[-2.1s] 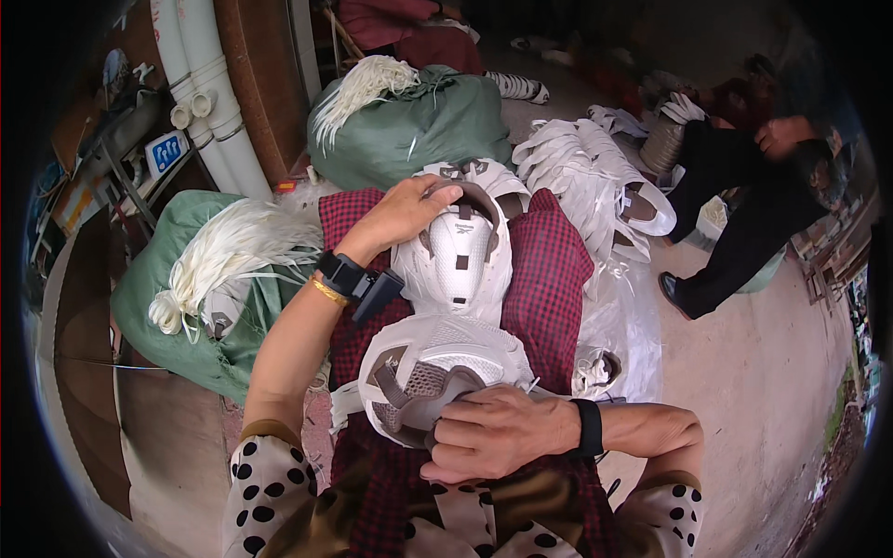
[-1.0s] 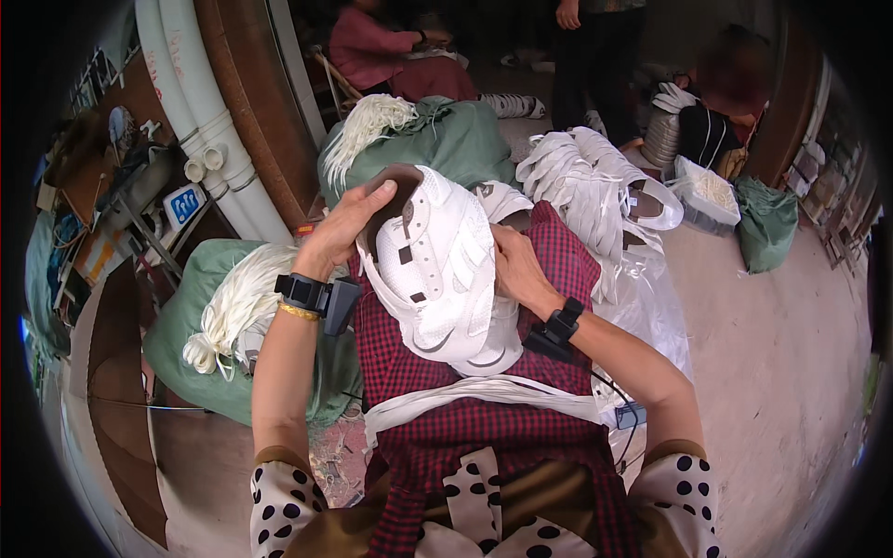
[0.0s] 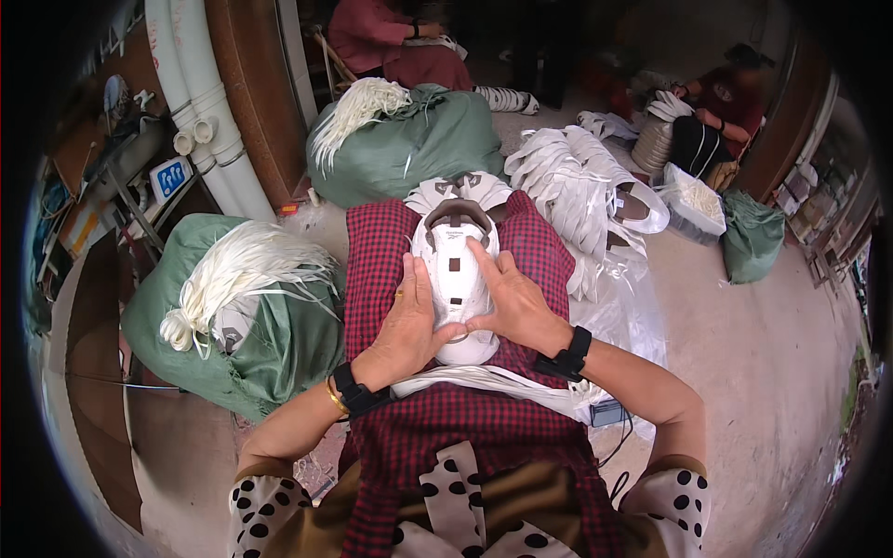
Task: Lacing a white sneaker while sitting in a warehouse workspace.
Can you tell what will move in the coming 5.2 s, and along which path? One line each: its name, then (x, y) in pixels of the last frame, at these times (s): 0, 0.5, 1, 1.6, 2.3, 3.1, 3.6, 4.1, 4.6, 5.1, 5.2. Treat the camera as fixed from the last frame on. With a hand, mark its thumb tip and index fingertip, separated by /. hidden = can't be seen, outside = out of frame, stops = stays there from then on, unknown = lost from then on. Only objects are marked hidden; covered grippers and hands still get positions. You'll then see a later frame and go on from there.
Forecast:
flat white shoelace: hidden hidden (494, 362) (480, 333) (489, 330) (532, 248) (458, 331) (492, 293) stops
left hand: (459, 329)/(414, 261) (435, 381)/(438, 343) (475, 379)/(476, 370) (390, 340)/(390, 352) (457, 327)/(458, 353) (365, 251)/(370, 283) (455, 331)/(453, 336) (444, 303)/(453, 293) stops
right hand: (474, 326)/(477, 239) (499, 378)/(491, 373) (520, 350)/(508, 353) (559, 326)/(561, 355) (516, 332)/(539, 351) (713, 244)/(713, 244) (473, 332)/(461, 320) (481, 297)/(480, 293) (477, 303)/(478, 298) stops

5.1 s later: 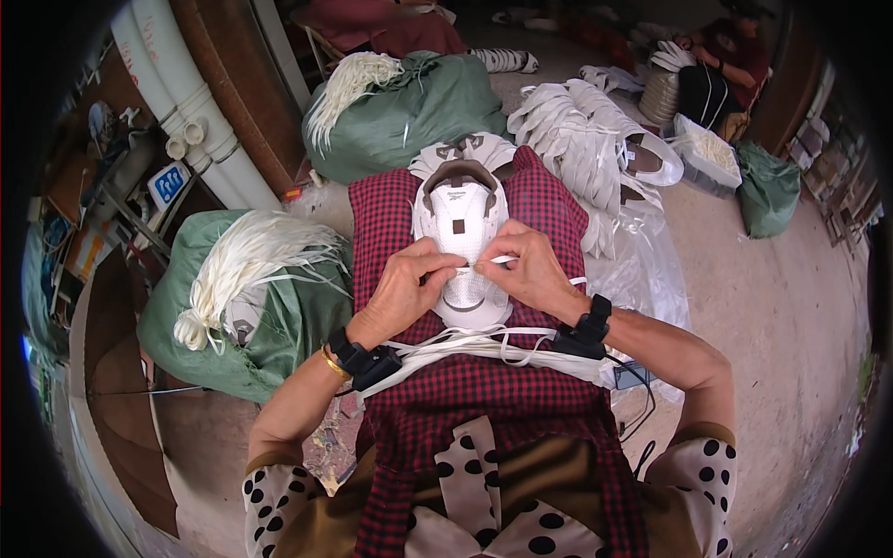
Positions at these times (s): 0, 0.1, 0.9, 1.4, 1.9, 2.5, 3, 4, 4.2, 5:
flat white shoelace: (495, 259) (495, 260) (419, 263) (373, 264) (439, 267) (461, 263) (462, 264) (478, 284) (460, 282) (467, 263)
left hand: (449, 275)/(462, 260) (450, 274)/(461, 259) (451, 271)/(448, 262) (191, 281)/(186, 282) (376, 258)/(368, 239) (321, 290)/(318, 273) (212, 285)/(213, 280) (107, 323)/(99, 305) (139, 296)/(134, 274) (437, 269)/(444, 259)
right hand: (483, 269)/(485, 265) (481, 269)/(482, 265) (481, 264)/(483, 260) (495, 273)/(498, 258) (495, 270)/(502, 262) (614, 260)/(616, 259) (707, 262)/(708, 262) (825, 265)/(823, 254) (759, 225)/(756, 215) (503, 261)/(498, 260)

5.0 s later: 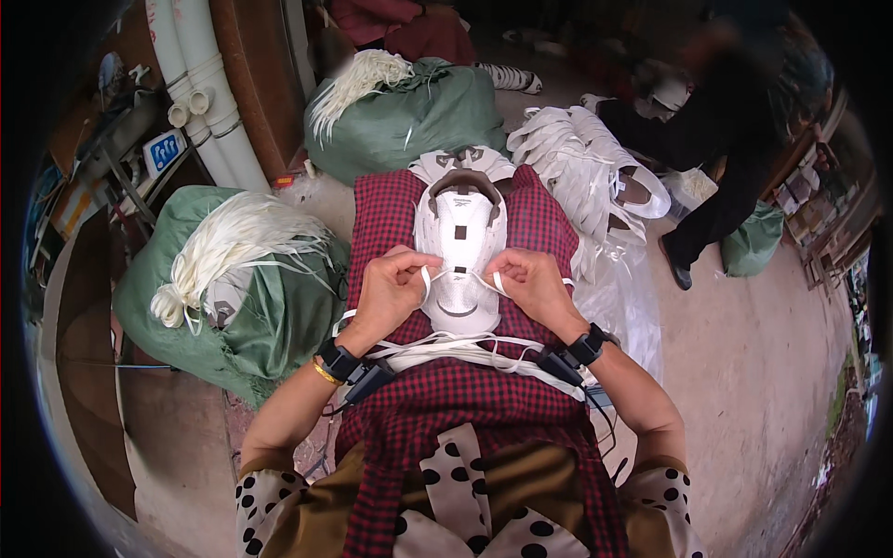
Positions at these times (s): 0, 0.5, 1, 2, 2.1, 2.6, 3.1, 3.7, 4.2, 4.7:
right hand: (495, 272)/(490, 270) (487, 273)/(496, 274) (483, 277)/(492, 272) (478, 269)/(483, 264) (486, 268)/(489, 265) (499, 259)/(507, 261) (485, 253)/(498, 251) (474, 228)/(477, 239) (462, 221)/(461, 239) (458, 221)/(460, 239)

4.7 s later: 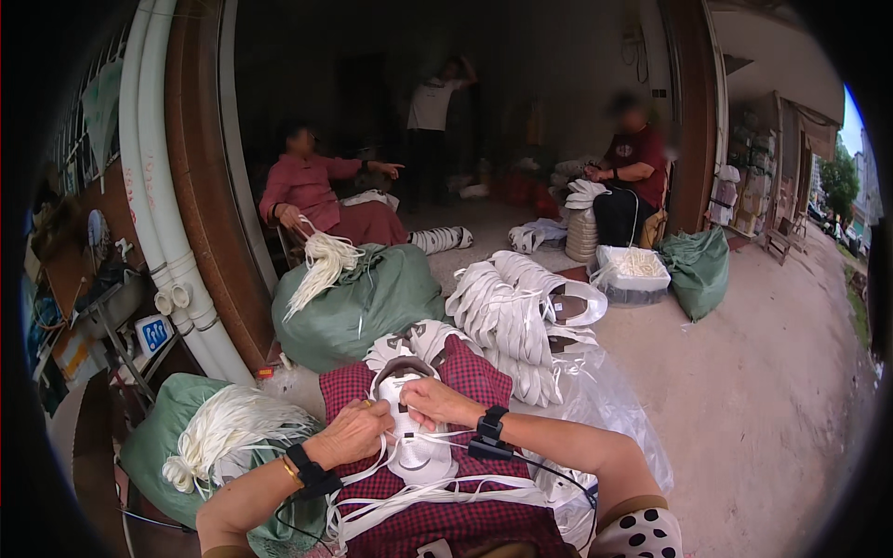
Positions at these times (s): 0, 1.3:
left hand: (385, 437)/(386, 428) (409, 399)/(418, 403)
right hand: (404, 397)/(410, 410) (422, 386)/(418, 389)

